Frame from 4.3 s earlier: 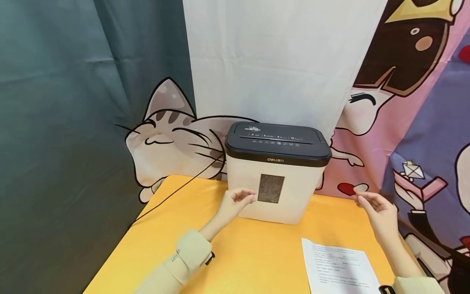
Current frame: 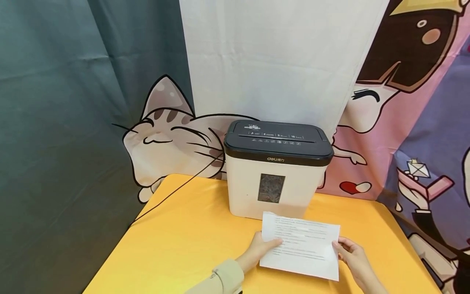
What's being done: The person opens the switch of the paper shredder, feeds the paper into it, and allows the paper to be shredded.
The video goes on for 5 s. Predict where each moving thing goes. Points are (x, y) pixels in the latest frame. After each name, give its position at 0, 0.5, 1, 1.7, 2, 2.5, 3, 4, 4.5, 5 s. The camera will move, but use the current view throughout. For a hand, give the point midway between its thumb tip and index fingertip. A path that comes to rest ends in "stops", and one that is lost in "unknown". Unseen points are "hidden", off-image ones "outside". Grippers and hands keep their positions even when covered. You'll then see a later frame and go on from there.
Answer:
printed white paper sheet: (300, 246) (284, 237) (277, 229) (274, 203) (276, 189) (279, 152) (282, 131) (278, 118) (280, 121) (278, 126)
left hand: (281, 240) (266, 232) (258, 225) (254, 199) (254, 184) (255, 149) (258, 124) (257, 113) (259, 116) (252, 124)
right hand: (332, 244) (317, 238) (304, 230) (304, 207) (308, 194) (310, 159) (314, 132) (308, 119) (310, 121) (307, 129)

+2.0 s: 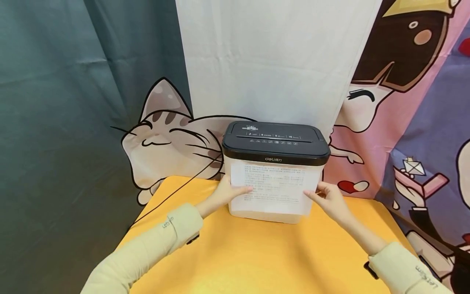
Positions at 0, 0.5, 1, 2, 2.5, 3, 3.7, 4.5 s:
printed white paper sheet: (274, 189) (276, 152) (279, 131) (275, 119) (278, 121) (275, 126) (275, 131) hidden
left hand: (253, 184) (252, 149) (255, 124) (254, 114) (256, 116) (250, 124) (246, 123) unknown
right hand: (305, 193) (307, 158) (310, 132) (304, 119) (306, 121) (304, 129) (304, 134) unknown

